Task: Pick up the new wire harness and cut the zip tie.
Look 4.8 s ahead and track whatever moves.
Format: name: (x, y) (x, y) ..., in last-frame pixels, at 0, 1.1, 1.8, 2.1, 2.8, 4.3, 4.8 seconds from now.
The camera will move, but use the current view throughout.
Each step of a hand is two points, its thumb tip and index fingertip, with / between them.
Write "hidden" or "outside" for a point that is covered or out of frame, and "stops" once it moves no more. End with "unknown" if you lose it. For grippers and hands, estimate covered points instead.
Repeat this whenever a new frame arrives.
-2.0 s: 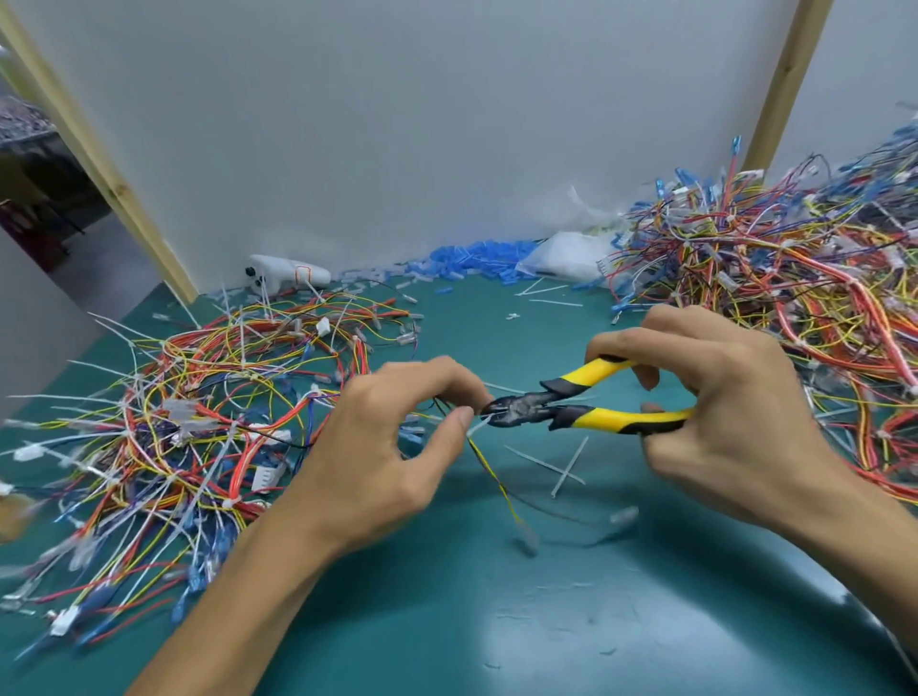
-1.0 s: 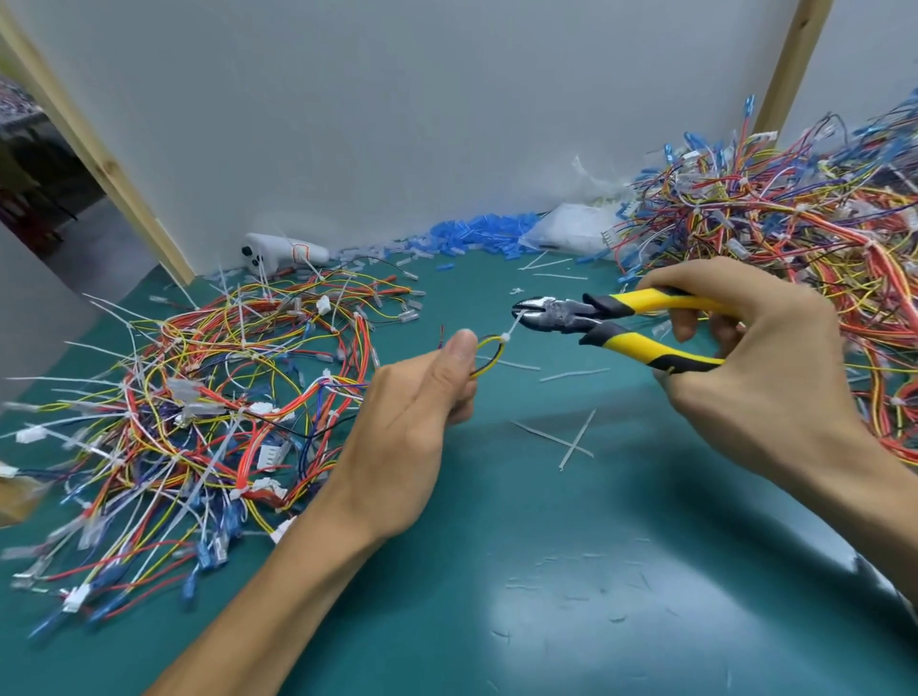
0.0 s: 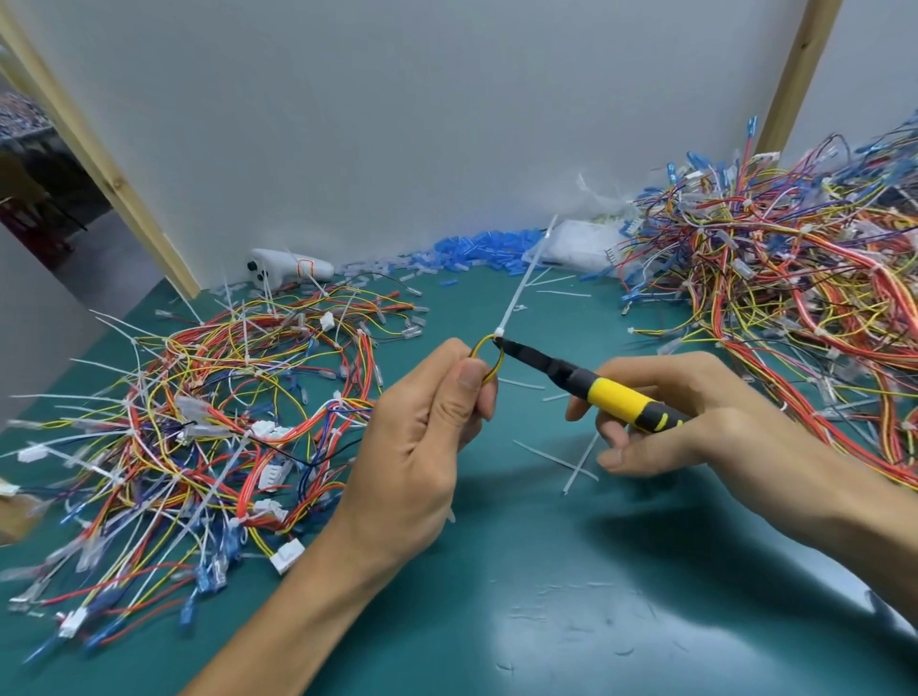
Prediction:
yellow-handled cutting pliers: (595, 387) (599, 399) (596, 384) (597, 384) (596, 391) (589, 400) (588, 406)
left hand: (474, 360)/(480, 415) (454, 342)/(465, 409) (454, 356)/(453, 413) (461, 355)/(465, 416) (459, 359)/(459, 422) (492, 374)/(510, 420) (489, 374)/(506, 417)
right hand: (607, 465)/(563, 410) (638, 487)/(554, 438) (626, 472)/(565, 413) (626, 469)/(566, 410) (638, 491)/(550, 439) (603, 483)/(586, 441) (623, 484)/(637, 447)

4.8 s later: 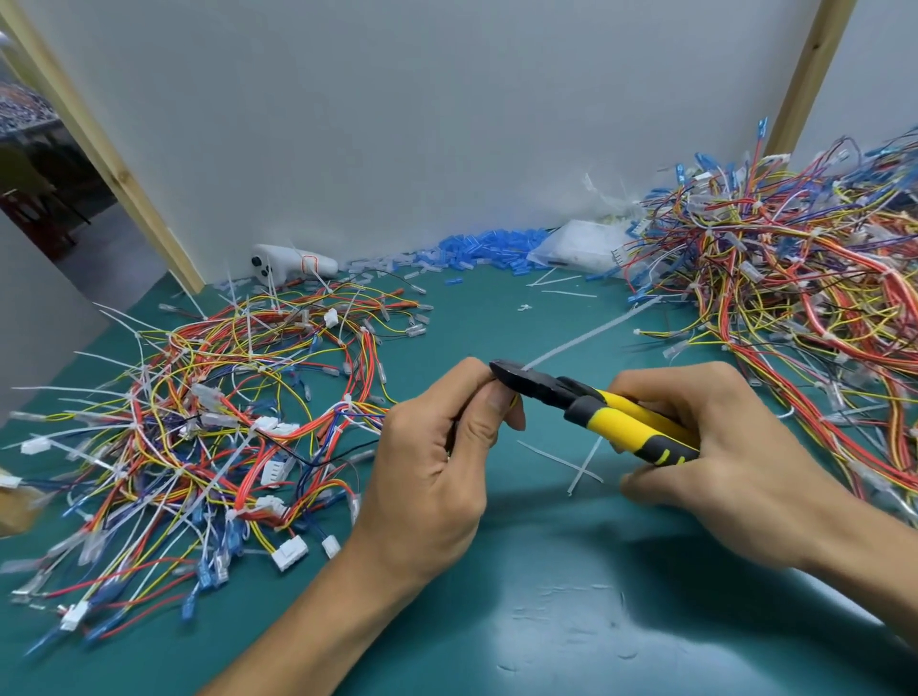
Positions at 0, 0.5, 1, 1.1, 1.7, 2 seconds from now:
left hand: (497, 373)/(513, 417) (511, 388)/(529, 433) (515, 395)/(520, 447) (503, 403)/(523, 444) (502, 389)/(513, 445) (497, 385)/(511, 439)
right hand: (630, 487)/(644, 449) (634, 485)/(607, 424) (664, 487)/(640, 454) (665, 484)/(641, 453) (655, 480)/(651, 454) (654, 481)/(635, 446)

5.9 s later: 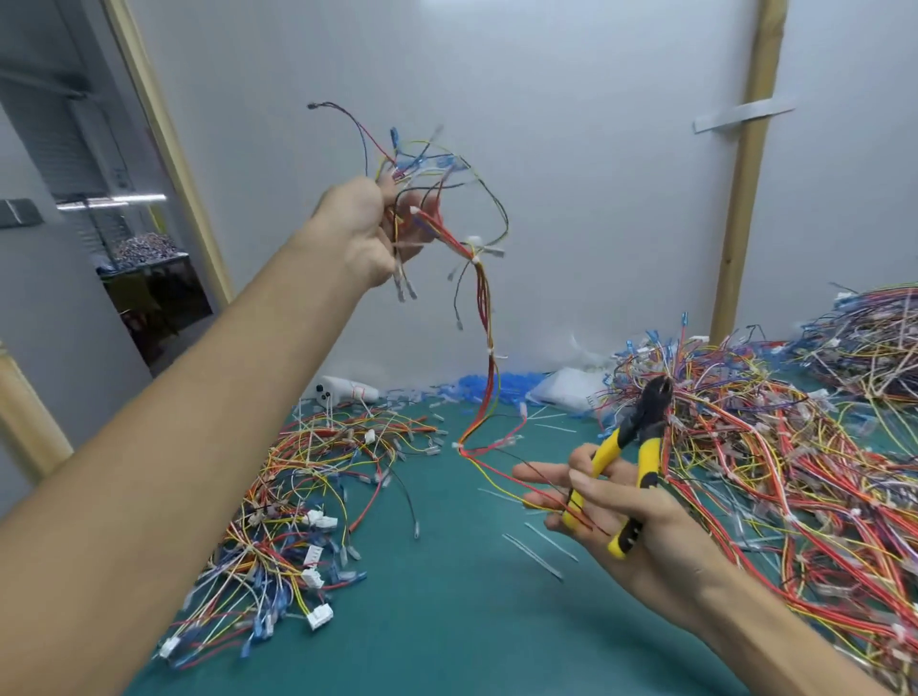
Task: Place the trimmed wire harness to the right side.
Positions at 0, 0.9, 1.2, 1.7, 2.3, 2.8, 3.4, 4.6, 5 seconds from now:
yellow-handled cutting pliers: (634, 452) (611, 457) (633, 446) (703, 418) (678, 430) (661, 425) (552, 492) (541, 515) (537, 515)
red and yellow wire harness: (489, 352) (427, 392) (442, 402) (481, 394) (515, 451) (521, 451) (482, 475) (491, 506) (492, 505)
left hand: (389, 189)/(409, 188) (292, 281)/(302, 280) (297, 325)/(308, 312) (379, 382)/(389, 381) (416, 415)/(413, 377) (430, 407)/(428, 418) (469, 466)/(452, 468) (469, 470)/(473, 431) (462, 469)/(438, 462)
right hand: (569, 480)/(582, 471) (561, 493)/(590, 500) (584, 469)/(611, 484) (644, 411)/(638, 423) (619, 446)/(622, 446) (623, 429)/(655, 441) (534, 516)/(539, 486) (531, 553)/(554, 549) (524, 555)/(540, 548)

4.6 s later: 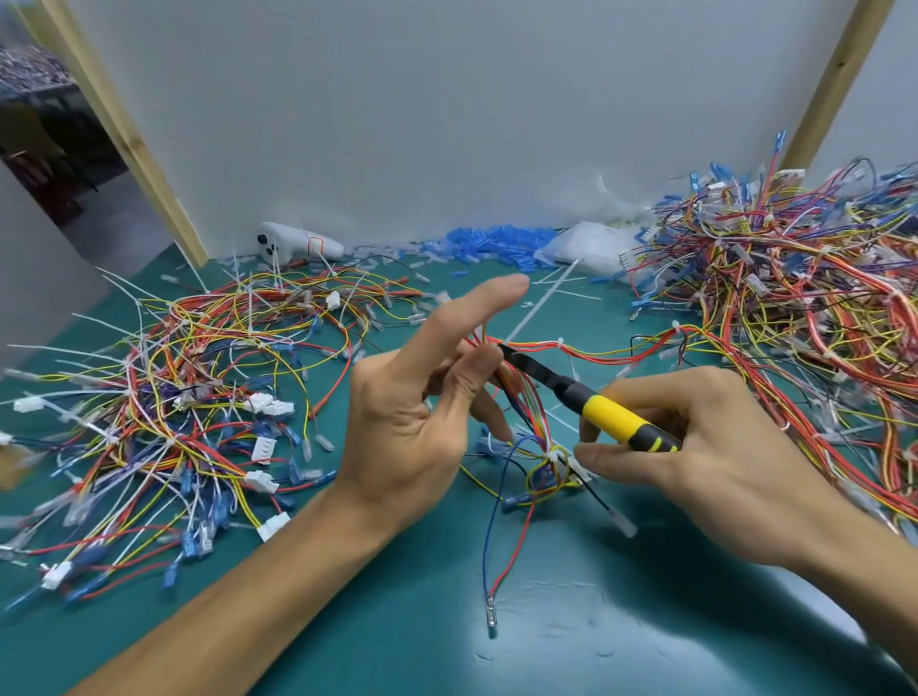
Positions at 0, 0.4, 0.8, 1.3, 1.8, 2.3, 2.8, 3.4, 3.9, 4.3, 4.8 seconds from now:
left hand: (491, 341)/(504, 279) (478, 340)/(441, 329) (485, 338)/(472, 323) (498, 356)/(468, 329) (484, 368)/(451, 343) (482, 361)/(444, 341) (496, 358)/(464, 323) (480, 353)/(448, 328) (474, 346)/(468, 328) (477, 349)/(481, 324) (493, 356)/(477, 315)
right hand: (585, 460)/(606, 450) (576, 463)/(586, 449) (573, 447)/(603, 445) (582, 456)/(597, 445) (566, 458)/(609, 451) (569, 447)/(622, 457) (562, 446)/(610, 467) (571, 437)/(604, 442) (573, 444)/(605, 436) (573, 454)/(599, 442) (578, 457)/(622, 461)

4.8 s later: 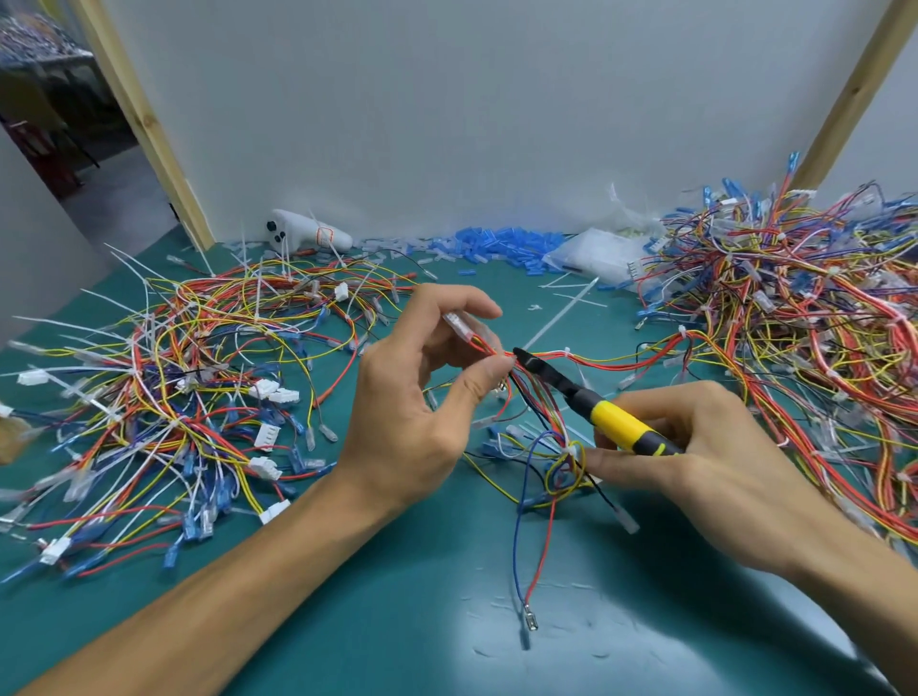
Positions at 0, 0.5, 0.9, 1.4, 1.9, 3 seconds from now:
red and yellow wire harness: (539, 396) (541, 404) (541, 405) (542, 408) (544, 411) (542, 416)
left hand: (506, 356)/(493, 315) (494, 356)/(487, 320) (492, 356)/(481, 320) (493, 355)/(478, 321) (493, 355)/(480, 327) (490, 360)/(486, 333)
right hand: (586, 461)/(627, 467) (595, 455)/(628, 443) (620, 437)/(632, 431) (626, 440)/(634, 440) (614, 447)/(622, 429) (596, 459)/(637, 447)

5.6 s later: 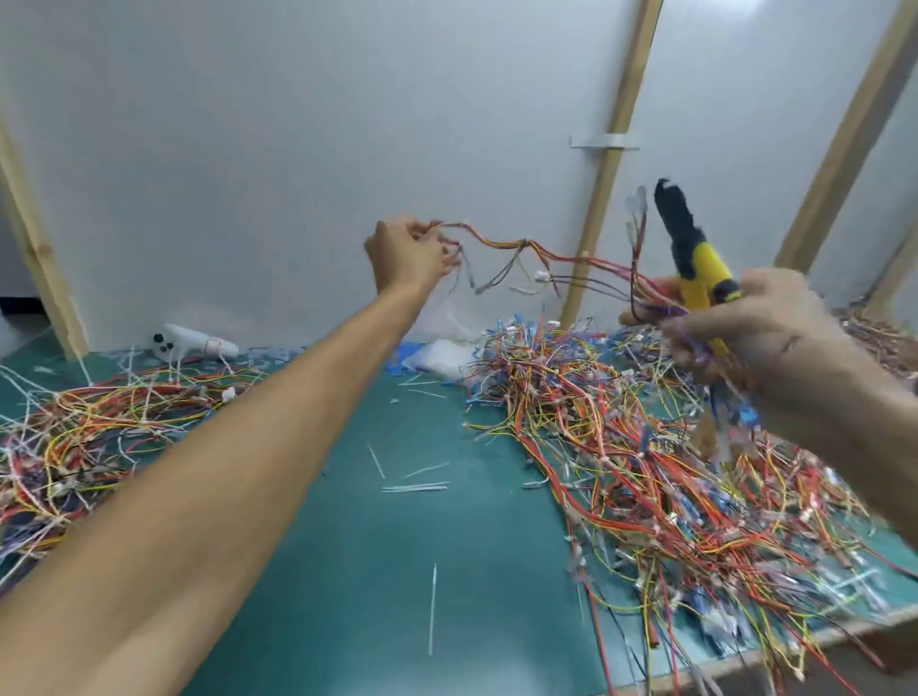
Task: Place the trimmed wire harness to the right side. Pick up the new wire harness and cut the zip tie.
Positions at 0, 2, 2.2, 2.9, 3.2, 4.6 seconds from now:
yellow-handled cutting pliers: (700, 265) hidden (495, 421) (469, 454) (482, 456) (477, 464)
multicolored wire harness: hidden hidden hidden (58, 348) (81, 415) outside

